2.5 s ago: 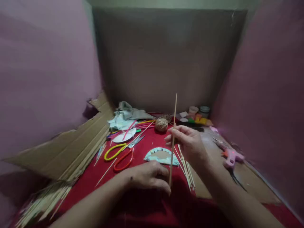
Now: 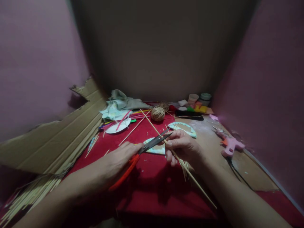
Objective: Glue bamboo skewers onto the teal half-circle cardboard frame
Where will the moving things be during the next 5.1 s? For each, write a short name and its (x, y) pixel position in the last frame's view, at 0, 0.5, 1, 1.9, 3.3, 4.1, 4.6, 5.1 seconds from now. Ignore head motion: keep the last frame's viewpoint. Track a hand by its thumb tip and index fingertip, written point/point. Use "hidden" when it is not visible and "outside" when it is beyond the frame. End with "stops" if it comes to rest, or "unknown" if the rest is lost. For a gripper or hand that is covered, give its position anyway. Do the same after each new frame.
scissors with red and yellow handles: (138, 155) (139, 156) (141, 158) (139, 160) (135, 142) (137, 148) (139, 150) (140, 150)
bamboo skewer: (176, 156) (174, 158) (174, 158) (171, 159) (165, 139) (161, 139) stops
short bamboo skewer piece: (188, 172) (187, 173) (187, 173) (184, 174) (181, 151) hidden hidden hidden
left hand: (135, 157)/(147, 148) (136, 158)/(148, 147) (143, 165)/(154, 149) (142, 164)/(151, 154) (134, 147)/(136, 150) (140, 151)/(143, 151) (137, 154)/(142, 149) (144, 152)/(149, 146)
right hand: (166, 146)/(162, 146) (165, 150)/(160, 150) (166, 151)/(169, 157) (163, 150)/(160, 155) (170, 124)/(170, 124) (157, 135)/(160, 145) (155, 138)/(155, 142) (156, 138)/(156, 141)

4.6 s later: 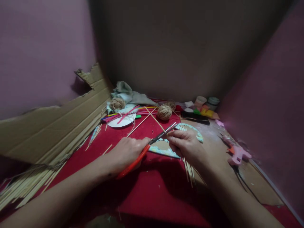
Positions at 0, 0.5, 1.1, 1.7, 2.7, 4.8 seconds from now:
scissors with red and yellow handles: (146, 149) (147, 149) (147, 151) (138, 143) (130, 137) (130, 137)
bamboo skewer: (172, 141) (174, 142) (175, 143) (189, 146) (172, 162) (188, 151)
left hand: (142, 152)/(147, 148) (150, 151)/(155, 145) (142, 155)/(148, 151) (141, 148)/(144, 143) (155, 138)/(154, 143) outside
right hand: (166, 138)/(165, 143) (167, 138)/(166, 142) (170, 144)/(167, 145) (178, 129)/(176, 129) (158, 149)/(155, 153) (179, 130)/(182, 124)

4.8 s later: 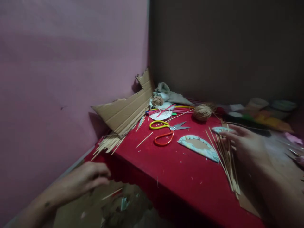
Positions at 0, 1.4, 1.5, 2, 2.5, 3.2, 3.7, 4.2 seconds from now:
bamboo skewer: (230, 155) (229, 154) (229, 152) (227, 152) (222, 144) (221, 134) (209, 127) (210, 134)
bamboo skewer: hidden hidden hidden hidden (223, 97) (255, 94) (215, 98) (221, 104)
bunch of bamboo skewers: hidden hidden (120, 72) (168, 108) (177, 112) stops
right hand: (220, 131)/(224, 125) (219, 133)/(224, 128) (219, 132)/(224, 128) (218, 131)/(224, 128) (228, 123)/(234, 124) (232, 126)/(241, 126) (212, 132)/(216, 132) (215, 132)/(209, 125)

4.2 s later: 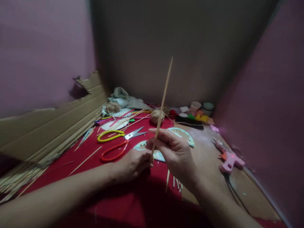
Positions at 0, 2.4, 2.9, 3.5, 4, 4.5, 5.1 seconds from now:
scissors with red and yellow handles: (121, 140) (130, 153) (129, 155) (128, 157) (123, 148) (126, 151) (126, 152)
bamboo skewer: (156, 141) (171, 176) (170, 182) (166, 180) (174, 155) hidden hidden
bamboo skewer: (162, 110) (169, 163) (166, 166) (163, 166) (163, 152) (156, 143) (155, 147)
left hand: (151, 162)/(151, 165) (130, 155)/(136, 151) unknown
right hand: (153, 140)/(149, 133) (160, 153)/(152, 151) (156, 159)/(146, 154) (154, 157)/(144, 156) (169, 127)/(168, 130) (150, 143)/(147, 146) (143, 146)/(141, 151)

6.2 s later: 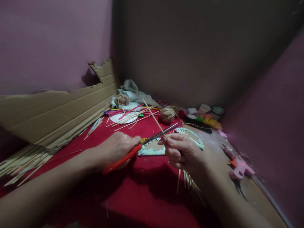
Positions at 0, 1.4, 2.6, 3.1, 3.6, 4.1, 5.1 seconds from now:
scissors with red and yellow handles: (139, 146) (126, 137) stops
bamboo skewer: (172, 149) (180, 171) (192, 166) (190, 166) (181, 157) (189, 135) (174, 135)
bamboo skewer: hidden hidden hidden hidden (145, 95) (198, 105) (206, 90)
left hand: (135, 149)/(134, 151) (166, 137)/(163, 141) (79, 191)/(71, 202) (134, 121)/(132, 123) (135, 112)/(135, 112) (170, 153)/(169, 155) (164, 158)/(161, 164)
right hand: (167, 139)/(163, 142) (164, 143)/(163, 147) (185, 131)/(188, 134) (185, 132)/(182, 131) (186, 130)/(184, 130) (193, 130)/(192, 127) (175, 137)/(173, 134)

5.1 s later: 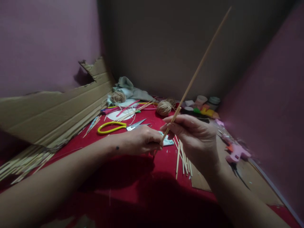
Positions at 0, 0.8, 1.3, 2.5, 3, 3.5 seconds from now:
scissors with red and yellow handles: (122, 129) (122, 129) (122, 129) hidden (146, 133) hidden
bamboo skewer: (170, 126) (168, 124) (166, 125) (187, 170) (190, 173) (189, 175)
bamboo skewer: (195, 76) (183, 85) (177, 86) (183, 156) stops
right hand: (168, 125)/(164, 121) (167, 121)/(165, 124) (166, 119)/(164, 123) (177, 136)/(174, 138) (180, 141)/(176, 143) (178, 148)/(174, 151)

